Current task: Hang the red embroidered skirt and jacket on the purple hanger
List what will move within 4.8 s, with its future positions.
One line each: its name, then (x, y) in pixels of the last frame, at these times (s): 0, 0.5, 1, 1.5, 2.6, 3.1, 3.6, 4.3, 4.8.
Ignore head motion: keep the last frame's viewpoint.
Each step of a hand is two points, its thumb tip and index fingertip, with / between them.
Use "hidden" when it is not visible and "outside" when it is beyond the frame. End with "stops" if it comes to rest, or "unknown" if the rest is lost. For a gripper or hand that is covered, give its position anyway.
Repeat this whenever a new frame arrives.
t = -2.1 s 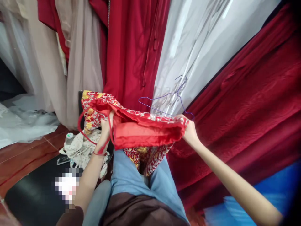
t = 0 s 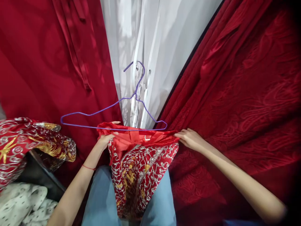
red embroidered skirt: (139, 164) (138, 164) (134, 161) (134, 161) (128, 160) (131, 157) (127, 150) (127, 152) (130, 154)
purple wire hanger: (132, 105) (132, 105) (132, 105) (132, 105) (135, 101) (136, 101) (136, 99) (139, 100) (144, 99)
left hand: (119, 131)/(118, 123) (117, 125)/(112, 126) (114, 125)/(109, 124) (115, 140)/(109, 127) (98, 133)/(93, 128) (86, 120)/(86, 121) unknown
right hand: (177, 138)/(176, 139) (171, 130)/(168, 131) (174, 127)/(168, 127) (173, 121)/(169, 122) (150, 127)/(149, 122) (153, 125)/(154, 125) (152, 127)/(154, 127) (161, 117)/(160, 118) (149, 106)/(154, 100)

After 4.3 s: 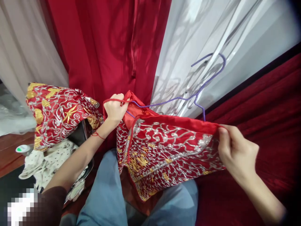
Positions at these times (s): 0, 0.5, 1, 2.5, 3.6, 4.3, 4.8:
red embroidered skirt: (162, 153) (169, 157) (164, 146) (170, 161) (164, 157) (171, 149) (175, 149)
purple wire hanger: (188, 100) (196, 102) (198, 99) (194, 102) (196, 100) stops
left hand: (128, 98)/(121, 105) (133, 100)/(127, 113) (125, 80)/(121, 96) (144, 115)/(148, 107) (137, 83)/(140, 85) (138, 154)/(138, 152) (135, 154)/(136, 153)
right hand: (217, 130)/(212, 130) (204, 112)/(211, 106) (211, 115)/(210, 102) (147, 136)/(146, 135) (154, 92)/(152, 90) (148, 140)/(150, 132) (140, 138)/(139, 142)

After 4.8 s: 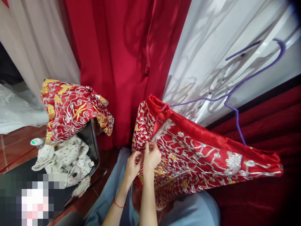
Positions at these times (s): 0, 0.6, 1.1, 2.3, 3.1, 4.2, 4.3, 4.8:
red embroidered skirt: (188, 157) (189, 160) (185, 158) (184, 150) (184, 151) (187, 150) (184, 149) (184, 151)
left hand: (143, 157)/(144, 156) (141, 157)/(141, 153) (138, 155)/(140, 157) (148, 142)/(147, 146) (149, 149)/(148, 148) (144, 154)/(143, 148) (141, 159)/(141, 154) (149, 163)/(149, 155)
right hand: (149, 141)/(148, 145) (148, 141)/(147, 144) (141, 154)/(139, 160) (152, 142)/(144, 146) (162, 129)/(154, 126) (167, 156)/(163, 156) (167, 166)/(163, 166) (160, 165)/(160, 163)

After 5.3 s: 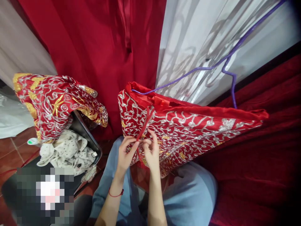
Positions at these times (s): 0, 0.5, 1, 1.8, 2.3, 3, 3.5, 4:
red embroidered skirt: (179, 132) (179, 131) (181, 130) (182, 131) (180, 131) (177, 136) (186, 134) (178, 135)
left hand: (138, 142)/(139, 142) (136, 142)/(136, 142) (136, 141)/(137, 141) (138, 146)/(138, 142) (124, 140)/(123, 139) (110, 118)/(113, 117) (153, 104)/(152, 106) (140, 106)/(140, 109)
right hand: (144, 140)/(147, 131) (145, 141)/(143, 138) (139, 154)/(136, 156) (145, 150)/(141, 148) (169, 146)/(171, 141) (197, 134)/(197, 128) (160, 109)/(154, 108) (168, 111)/(161, 115)

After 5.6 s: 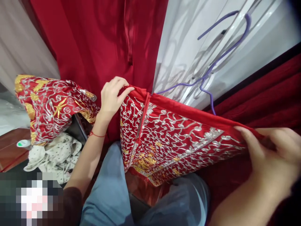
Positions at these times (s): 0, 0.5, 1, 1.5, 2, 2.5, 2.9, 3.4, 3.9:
red embroidered skirt: (174, 138) (175, 139) (174, 139) (176, 139) (176, 140) (177, 140) (172, 144) (167, 147) (162, 152)
left hand: (134, 89)/(128, 88) (136, 89)/(133, 88) (150, 106)/(143, 102) (138, 123)/(141, 122) (134, 143)/(137, 139) (125, 105)/(132, 104) (151, 133)/(148, 130) (150, 114)/(149, 118) (140, 102)/(141, 103)

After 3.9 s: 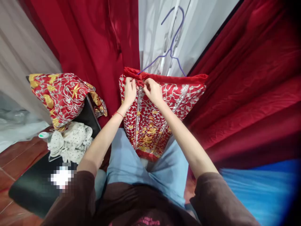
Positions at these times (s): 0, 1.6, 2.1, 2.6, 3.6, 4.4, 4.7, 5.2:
red embroidered skirt: (158, 113) (152, 118) (153, 117) (153, 117) (161, 104) stops
red and gold embroidered jacket: (65, 97) (65, 97) (65, 97) (62, 94) (69, 95) (58, 86) (100, 92) (123, 116)
left hand: (134, 78)/(135, 80) (128, 74)/(129, 63) (127, 67)/(127, 68) (95, 83)/(89, 83) (71, 106)/(88, 105) unknown
right hand: (146, 85)/(143, 83) (196, 82)/(196, 77) (206, 76)/(206, 76) (190, 82)/(192, 80) (148, 119)/(149, 119) (63, 112)/(61, 85) (103, 96)/(107, 85) (125, 97)/(127, 94)

